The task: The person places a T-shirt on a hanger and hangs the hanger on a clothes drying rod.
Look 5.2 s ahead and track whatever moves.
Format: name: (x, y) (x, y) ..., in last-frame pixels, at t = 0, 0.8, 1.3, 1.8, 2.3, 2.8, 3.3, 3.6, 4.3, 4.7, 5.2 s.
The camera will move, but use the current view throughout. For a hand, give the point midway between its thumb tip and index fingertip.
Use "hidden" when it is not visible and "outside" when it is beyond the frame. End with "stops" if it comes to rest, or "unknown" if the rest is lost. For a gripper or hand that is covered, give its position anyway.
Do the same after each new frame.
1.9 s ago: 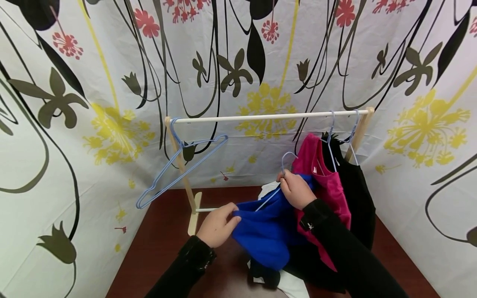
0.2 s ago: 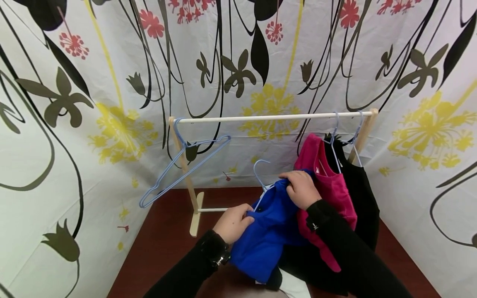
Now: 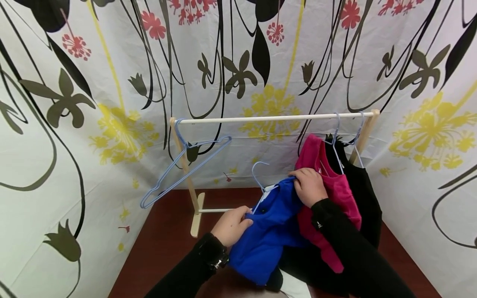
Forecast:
blue T-shirt: (268, 233) (268, 233) (270, 231) (276, 238) (279, 235) (284, 233) (292, 219) (296, 205) (302, 185) (306, 181) (306, 188)
light blue wire hanger: (265, 191) (261, 199) (260, 193) (276, 190) (285, 192) (288, 192) (298, 185) (302, 175) (308, 152) (307, 147) (303, 150)
left hand: (255, 220) (249, 225) (253, 223) (269, 224) (274, 231) (287, 248) (299, 239) (306, 228) (310, 201) (311, 193) (312, 195)
right hand: (296, 177) (313, 168) (295, 172) (279, 181) (285, 180) (289, 180) (297, 178) (300, 167) (306, 143) (307, 140) (304, 148)

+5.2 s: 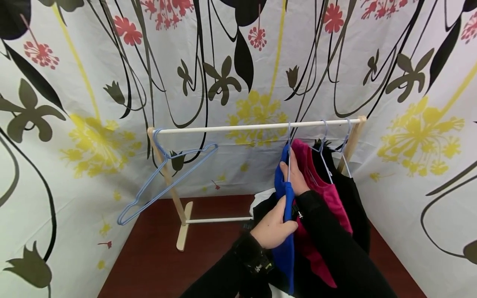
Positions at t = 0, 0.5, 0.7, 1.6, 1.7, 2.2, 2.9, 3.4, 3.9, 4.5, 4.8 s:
blue T-shirt: (287, 203) (273, 219) (253, 207) stops
light blue wire hanger: hidden hidden hidden hidden hidden hidden hidden (170, 173) (179, 174) (182, 172) (203, 186)
left hand: (297, 206) (291, 214) (280, 219) (238, 235) (235, 239) (205, 241) (147, 191) (144, 192) (162, 202) (177, 207) (195, 224)
right hand: (290, 155) (300, 170) (299, 173) (236, 220) (241, 223) (269, 226) (275, 229) (273, 231) (274, 231) (273, 230) (274, 226)

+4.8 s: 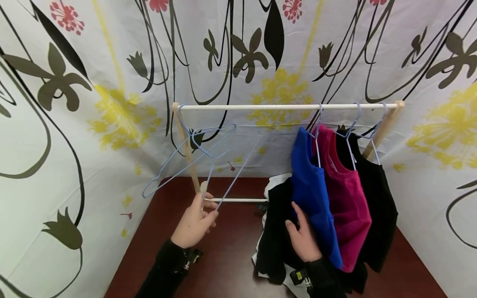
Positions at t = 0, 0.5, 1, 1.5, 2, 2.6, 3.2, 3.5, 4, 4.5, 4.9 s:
light blue wire hanger: (226, 168) (242, 191) (234, 198) (235, 199) (240, 202) (240, 199) (245, 200) (245, 200) (246, 201) (247, 200) (251, 207)
left hand: (218, 205) (236, 226) (228, 232) (228, 234) (233, 237) (230, 235) (233, 234) (232, 233) (231, 228) (234, 229) (241, 228)
right hand: (294, 212) (286, 194) (281, 180) (281, 186) (287, 191) (293, 178) (289, 174) (289, 174) (280, 176) (271, 179) (258, 188)

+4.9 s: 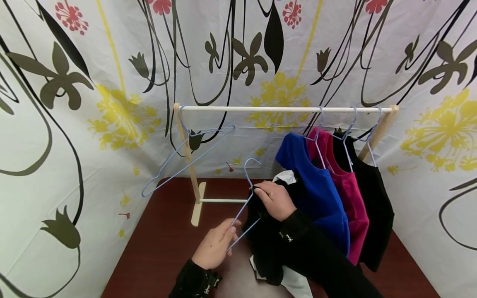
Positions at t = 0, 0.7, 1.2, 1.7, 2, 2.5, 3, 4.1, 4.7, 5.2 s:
black T-shirt: (268, 237) (267, 240) (268, 240) (269, 237) (270, 233) (263, 228) (264, 229) (264, 231) (272, 239) (270, 241)
light blue wire hanger: (250, 207) (256, 209) (265, 201) (267, 197) (269, 192) (270, 187) (270, 186) (271, 189) (269, 194) (269, 197)
left hand: (241, 227) (249, 230) (244, 226) (253, 231) (239, 229) (228, 224) (224, 226) (239, 219) (253, 214) (247, 228)
right hand: (257, 189) (263, 195) (275, 182) (277, 180) (284, 173) (290, 166) (290, 167) (279, 179) (273, 187) (273, 188)

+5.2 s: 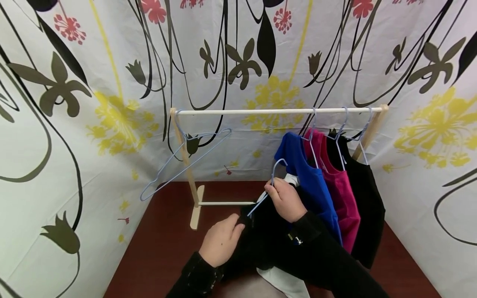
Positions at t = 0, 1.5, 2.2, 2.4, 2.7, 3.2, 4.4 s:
black T-shirt: (267, 240) (267, 243) (277, 221) (283, 231) (289, 220) (292, 194) (282, 193)
light blue wire hanger: (265, 197) (265, 205) (264, 162) (276, 160) (286, 148) (288, 139) (287, 144)
left hand: (243, 228) (235, 247) (260, 215) (272, 212) (285, 202) (293, 185) (281, 208)
right hand: (268, 189) (291, 187) (285, 171) (281, 171) (285, 160) (291, 152) (301, 184)

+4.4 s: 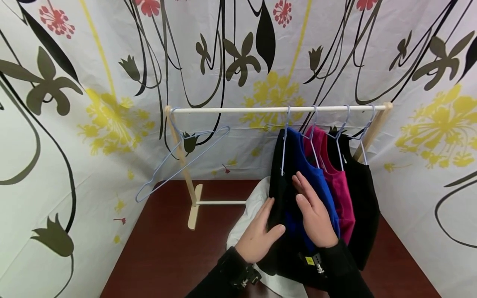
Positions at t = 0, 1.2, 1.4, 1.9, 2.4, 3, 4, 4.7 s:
light blue wire hanger: (181, 156) (181, 156) (181, 156) (183, 154) (184, 155) (186, 151) (208, 179) (217, 190)
white T-shirt: (247, 220) (247, 220) (247, 220) (247, 220) (247, 220) (247, 220) (247, 220) (243, 240)
left hand: (281, 210) (214, 207) (196, 200) (162, 178) (162, 180) (164, 182) (191, 219) (203, 231)
right hand: (302, 185) (245, 225) (260, 222) (273, 221) (275, 223) (273, 227) (265, 223) (246, 199)

